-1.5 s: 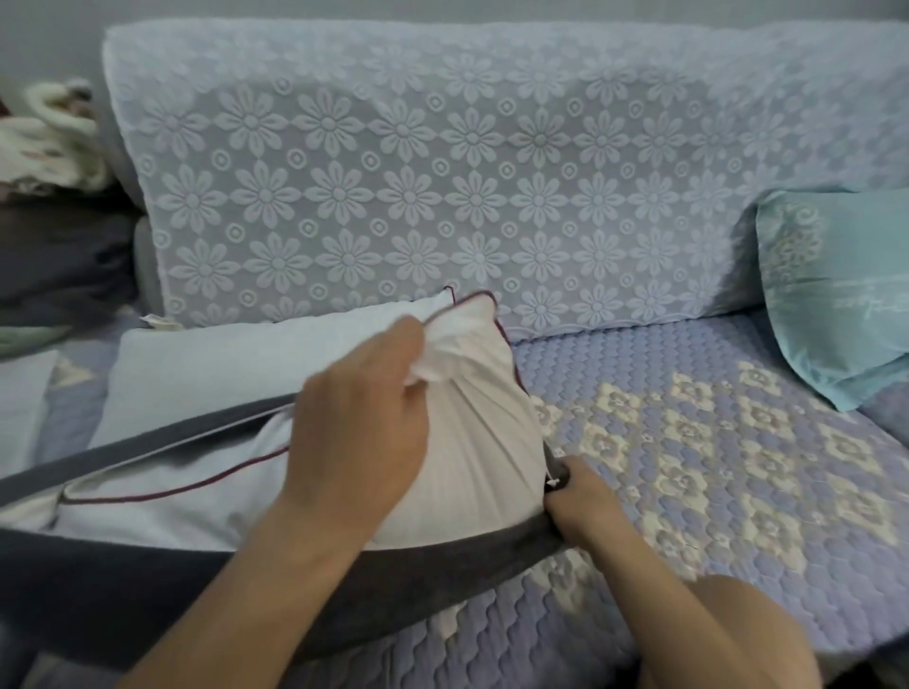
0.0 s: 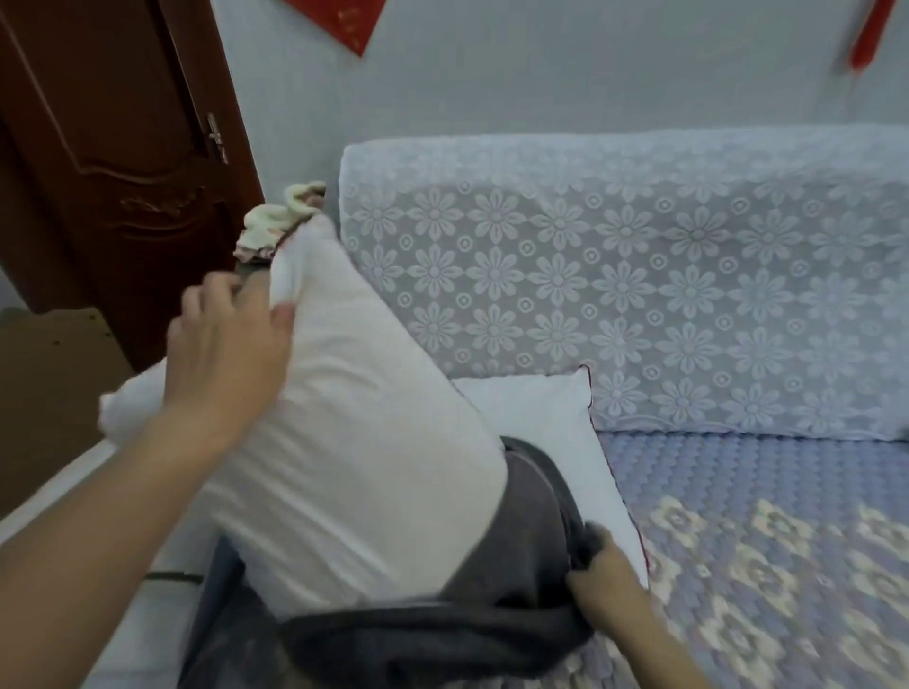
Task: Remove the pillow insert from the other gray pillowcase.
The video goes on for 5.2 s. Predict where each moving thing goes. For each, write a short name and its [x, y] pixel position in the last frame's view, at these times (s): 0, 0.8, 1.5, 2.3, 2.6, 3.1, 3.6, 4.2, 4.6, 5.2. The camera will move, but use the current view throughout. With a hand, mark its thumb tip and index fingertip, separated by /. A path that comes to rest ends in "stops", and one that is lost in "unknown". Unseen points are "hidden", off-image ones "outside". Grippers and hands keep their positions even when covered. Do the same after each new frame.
dark gray pillowcase: [476, 604] [476, 631] outside outside outside outside outside [554, 560] [585, 413] [790, 307]
white pillow insert with red piping: [355, 455] [405, 422] [651, 374] [725, 565] [610, 485] [462, 383] [569, 365] stops
left hand: [285, 309]/[258, 292] [381, 629]/[366, 654] [720, 619]/[734, 512] outside outside outside outside/[436, 635] [360, 489]/[370, 477] [333, 247]/[329, 246] [577, 39]/[630, 29]
right hand: [573, 588]/[571, 554] [558, 526]/[539, 480] [653, 445]/[717, 397] [867, 567]/[847, 570] unknown

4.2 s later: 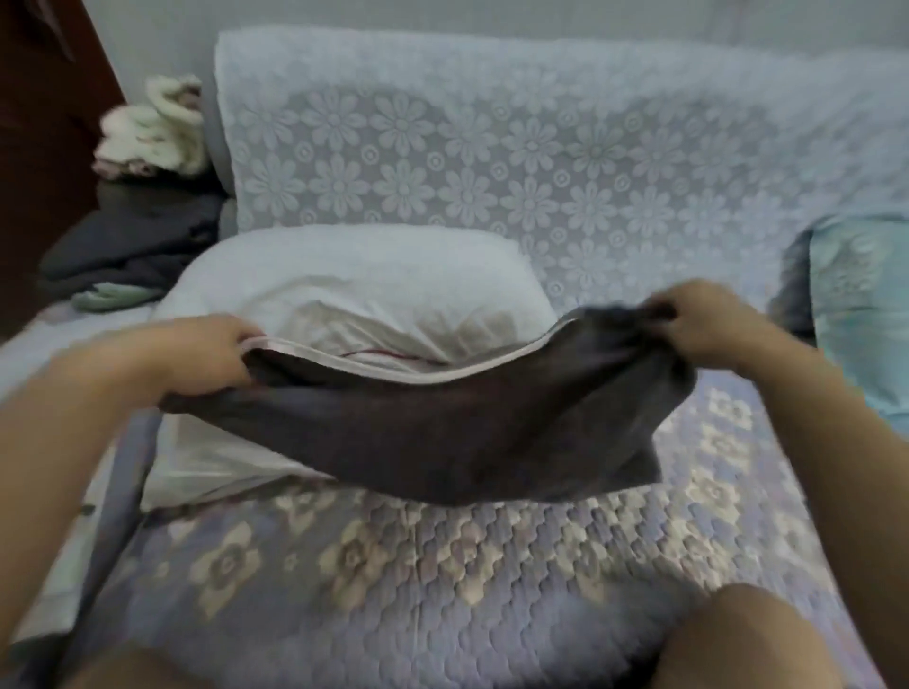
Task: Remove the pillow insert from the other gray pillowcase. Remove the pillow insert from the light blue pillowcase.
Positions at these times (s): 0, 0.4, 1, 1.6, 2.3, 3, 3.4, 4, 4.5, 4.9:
dark gray pillowcase: [454, 433] [480, 298] [649, 170] outside outside stops
light blue printed pillowcase: [864, 305] [864, 305] [864, 305] [864, 305] [864, 305] outside outside [575, 368] [558, 456] [565, 454]
left hand: [257, 385]/[268, 374] [193, 116]/[190, 119] outside [903, 324]/outside [644, 432]/[679, 405] [635, 438]/[670, 411] [791, 318]/[746, 226] [399, 272]/[394, 284] [352, 458]/[352, 461] [558, 411]/[567, 384]
right hand: [661, 319]/[645, 319] [716, 142]/[734, 171] outside outside [865, 441]/[885, 424] [849, 408]/[842, 397] outside [495, 34]/outside [704, 425]/[728, 403] [765, 415]/[788, 393]

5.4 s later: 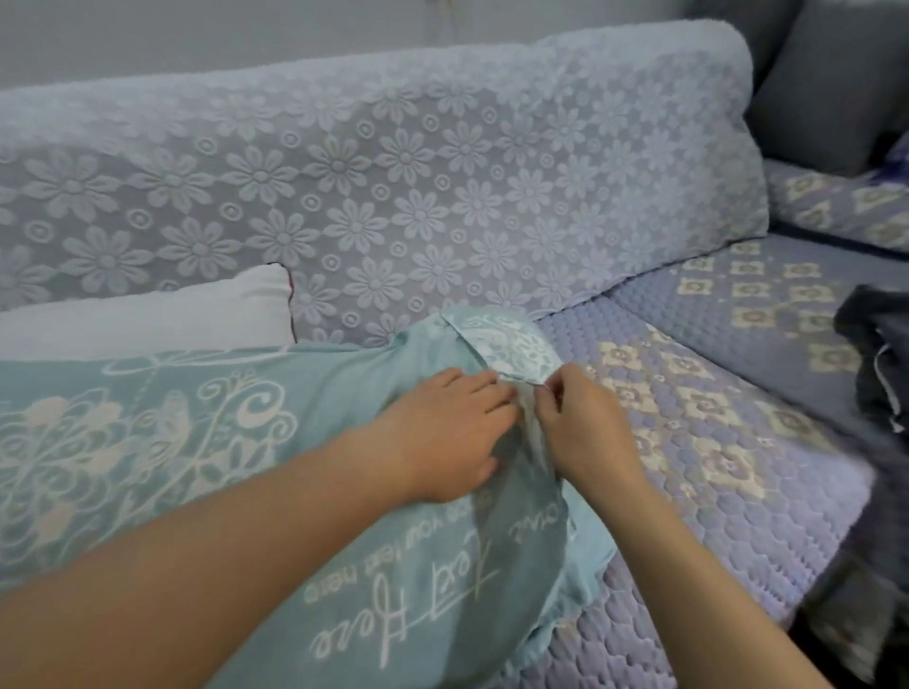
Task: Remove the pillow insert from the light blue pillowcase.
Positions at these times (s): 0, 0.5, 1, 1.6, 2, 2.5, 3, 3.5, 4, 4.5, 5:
light blue printed pillowcase: [341, 497] [392, 462] [298, 385] [297, 387] [341, 468] [365, 484] [429, 524] [450, 499] [434, 488] [290, 542] outside
cream pillow insert: hidden [496, 452] [532, 449] [543, 493] [472, 463] [501, 458] [522, 455] [441, 390] [414, 362] [465, 475] [568, 489]
left hand: [497, 455]/[515, 404] [467, 476]/[398, 475] [470, 449]/[488, 422] [500, 409]/[501, 398] [367, 476]/[363, 485] [419, 422]/[403, 409] [449, 420]/[479, 341] [584, 479]/[583, 418] [530, 440]/[533, 452] [465, 474]/[471, 489] [479, 496]/[492, 413]
right hand: [540, 385]/[550, 400] [529, 391]/[543, 350] [592, 368]/[572, 311] [564, 374]/[552, 352] [595, 393]/[579, 387] [635, 454]/[638, 437] [594, 446]/[605, 467] [564, 425]/[556, 429] [554, 446]/[546, 412] [584, 468]/[574, 466] [601, 342]/[567, 346]

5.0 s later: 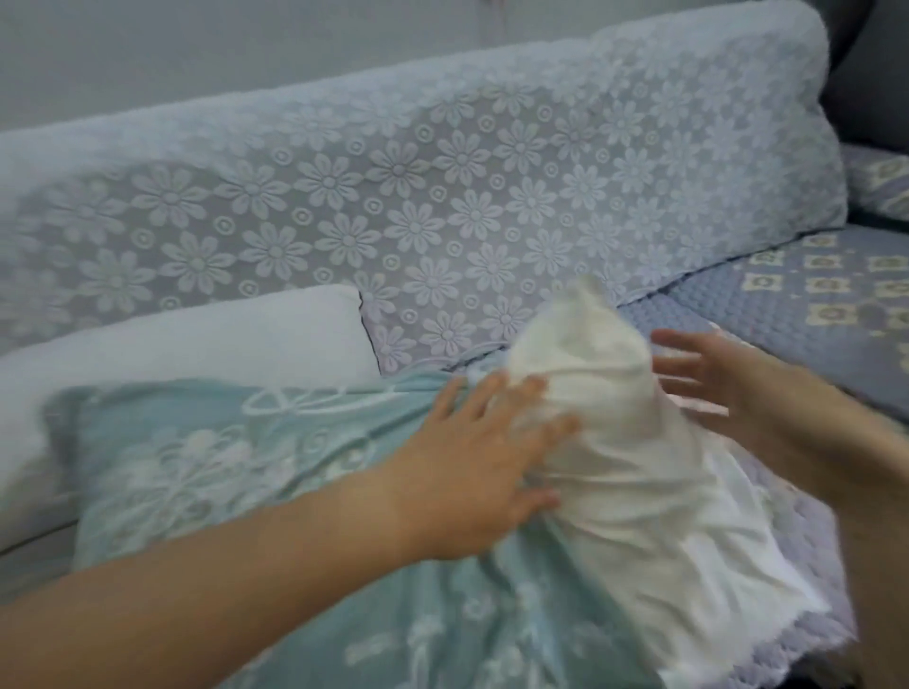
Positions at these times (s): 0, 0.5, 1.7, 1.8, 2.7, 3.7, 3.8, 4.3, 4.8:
light blue printed pillowcase: [313, 455] [318, 516] [284, 601] [339, 606] [298, 604] [267, 571] [269, 570] [190, 570] [180, 585]
cream pillow insert: [646, 483] [623, 480] [578, 483] [614, 451] [539, 479] [514, 424] [501, 415] [496, 466] [520, 484]
left hand: [556, 487]/[564, 407] [455, 459]/[426, 485] [321, 440]/[321, 428] [335, 460]/[340, 438] [182, 417]/[167, 399] [530, 663]/[542, 632] [554, 657]/[559, 611] outside outside/[287, 687]
right hand: [680, 339]/[638, 343] [508, 420]/[519, 371] [633, 368]/[613, 330] [474, 388]/[459, 352] [515, 410]/[479, 387] [660, 438]/[668, 458] [652, 440]/[668, 460] [664, 407]/[689, 412] outside/[346, 590]

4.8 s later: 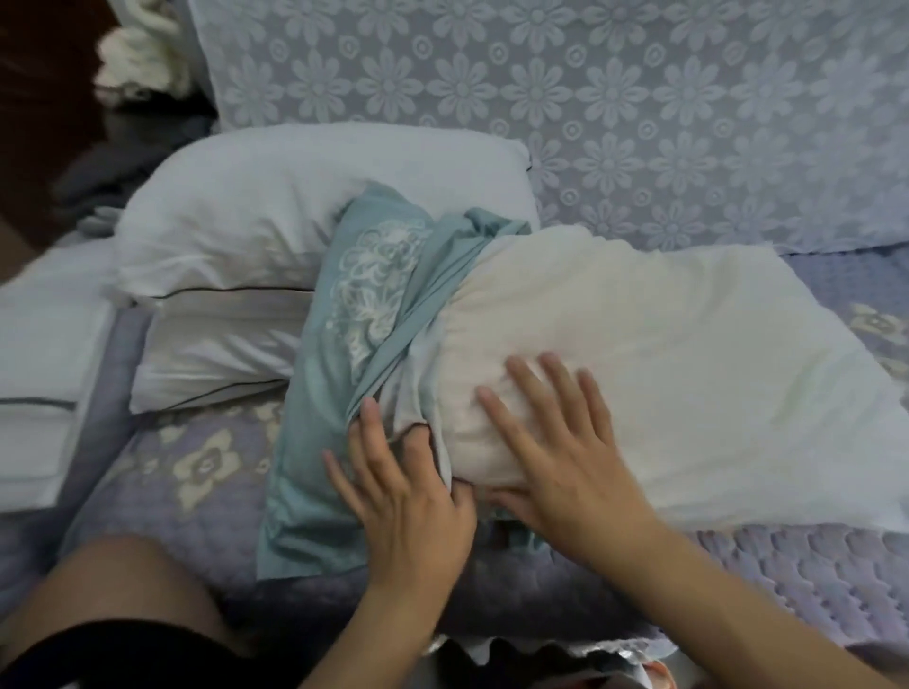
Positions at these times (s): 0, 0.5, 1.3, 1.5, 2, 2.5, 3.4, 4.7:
light blue printed pillowcase: [362, 341] [416, 260] [366, 468] [347, 455] [367, 415] [251, 373] [368, 467] hidden
cream pillow insert: [653, 376] [643, 308] [652, 416] [664, 409] [672, 144] [470, 267] stops
left hand: [453, 494]/[424, 443] [312, 475]/[289, 370] [394, 392]/[398, 404] [298, 410]/[302, 421] [304, 379]/[307, 375] [244, 351]/[237, 305] [367, 517]/[369, 441] outside
right hand: [494, 477]/[496, 388] [717, 293]/[704, 274] [459, 533]/[491, 417] [556, 455]/[577, 442] outside [320, 293]/[327, 274] [387, 438]/[375, 440] unknown

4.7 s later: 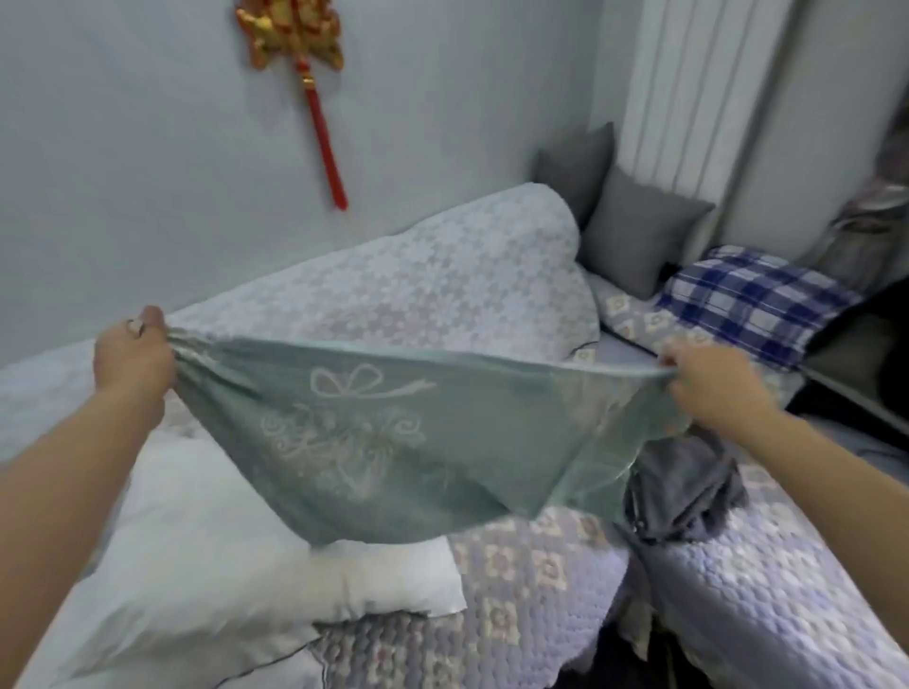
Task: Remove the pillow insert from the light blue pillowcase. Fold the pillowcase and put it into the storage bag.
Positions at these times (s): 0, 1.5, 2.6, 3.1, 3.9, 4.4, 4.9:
light blue printed pillowcase: [412, 440] [561, 419] [554, 439] stops
left hand: [150, 303]/[169, 338] [567, 359]/[573, 358] [405, 486]/[410, 485] outside outside unknown
right hand: [677, 385]/[669, 382] [571, 380]/[558, 377] [436, 422]/[433, 425] [180, 622]/[179, 626] outside outside outside

